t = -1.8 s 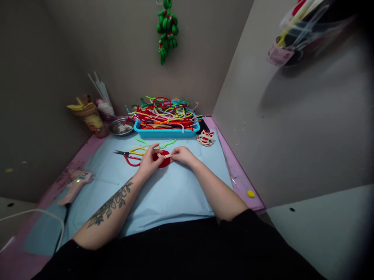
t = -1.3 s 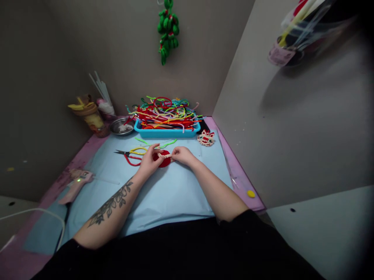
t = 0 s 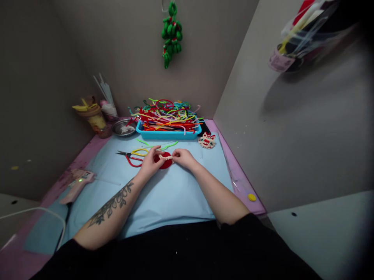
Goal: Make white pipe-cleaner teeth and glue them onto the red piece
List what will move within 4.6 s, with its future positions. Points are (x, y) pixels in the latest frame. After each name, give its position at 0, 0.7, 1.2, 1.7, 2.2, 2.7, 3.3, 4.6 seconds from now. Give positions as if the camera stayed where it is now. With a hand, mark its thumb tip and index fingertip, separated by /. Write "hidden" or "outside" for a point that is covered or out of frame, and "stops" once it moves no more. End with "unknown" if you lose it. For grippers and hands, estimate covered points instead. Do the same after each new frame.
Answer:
white zigzag pipe cleaner: (168, 158) (168, 158) (167, 158) (164, 154) stops
left hand: (165, 159)/(161, 147) (164, 158)/(161, 147) (164, 158)/(161, 147) (162, 155)/(156, 145) stops

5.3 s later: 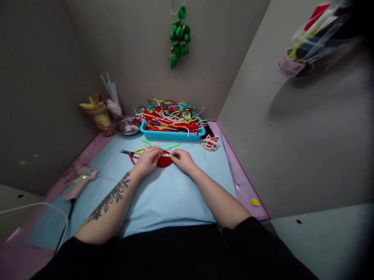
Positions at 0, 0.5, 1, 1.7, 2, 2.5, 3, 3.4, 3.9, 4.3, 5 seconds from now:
white zigzag pipe cleaner: (167, 155) (164, 154) (163, 154) (162, 155) (162, 154) (162, 155) (161, 155) (162, 154) (160, 155) stops
left hand: (160, 156)/(165, 155) (160, 154)/(166, 155) (160, 154)/(163, 154) (160, 155)/(160, 146) (160, 155)/(160, 146) (160, 154)/(160, 144) (160, 155)/(160, 144) (158, 155)/(159, 144) (159, 155)/(159, 144) (159, 155)/(159, 143) (150, 154)/(155, 148)
right hand: (172, 157)/(170, 158) (166, 158)/(163, 156) (167, 154)/(163, 155) (166, 154)/(162, 156) (166, 153)/(163, 156) (163, 156)/(162, 157) (163, 156)/(162, 158) (164, 156)/(162, 158) (165, 155)/(163, 159) (163, 156)/(159, 159) (163, 156)/(159, 159)

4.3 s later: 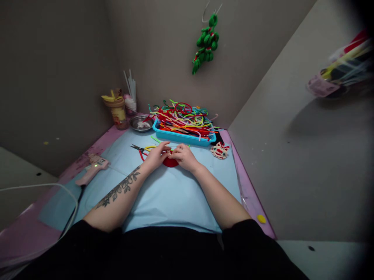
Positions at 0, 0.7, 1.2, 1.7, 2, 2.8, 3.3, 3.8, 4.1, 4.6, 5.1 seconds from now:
left hand: (168, 154)/(170, 143) (159, 151)/(165, 147) (162, 151)/(164, 151) (162, 154)/(164, 154) (162, 156)/(163, 155) stops

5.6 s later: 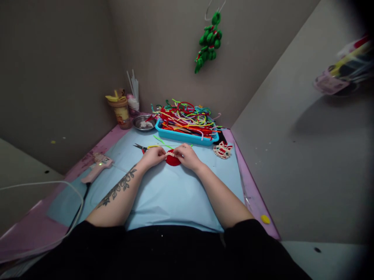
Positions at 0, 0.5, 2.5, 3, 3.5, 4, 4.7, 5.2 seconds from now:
white zigzag pipe cleaner: (171, 154) (171, 154) (171, 153) (174, 146) (182, 143) stops
pink hot glue gun: (99, 167) (99, 167) hidden (117, 154) (160, 165) (161, 160) stops
right hand: (177, 155)/(173, 154) (177, 155)/(173, 154) (177, 156)/(174, 156) (180, 150)/(181, 147) (185, 147)/(188, 144) stops

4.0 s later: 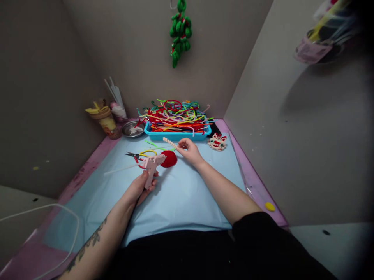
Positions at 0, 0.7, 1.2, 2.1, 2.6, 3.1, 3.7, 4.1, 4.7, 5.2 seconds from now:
pink hot glue gun: (151, 166) (151, 166) (152, 165) (151, 165) (151, 165) (151, 165) (152, 166) (152, 166) (154, 167) (135, 162)
left hand: (148, 170)/(156, 170) (148, 168)/(156, 170) (149, 169)/(156, 170) (150, 168)/(156, 170) (149, 168)/(155, 170) (149, 168)/(156, 171) (149, 168)/(156, 172) (149, 169)/(156, 172) (152, 171)/(158, 178) (130, 169)/(145, 169)

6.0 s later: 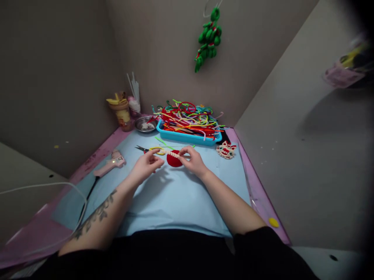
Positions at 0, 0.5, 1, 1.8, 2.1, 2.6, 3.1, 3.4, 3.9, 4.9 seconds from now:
left hand: (166, 161)/(163, 151) (171, 152)/(168, 150) (173, 157)/(170, 152) (177, 150)/(174, 149) (177, 150)/(173, 150) stops
right hand: (179, 157)/(180, 155) (182, 155)/(186, 144) (183, 150)/(184, 153) (181, 147)/(183, 144) (180, 150)/(182, 145) (179, 152)/(181, 144) (178, 152)/(180, 144) (178, 153)/(180, 145) (175, 154)/(179, 145) (174, 154)/(178, 143)

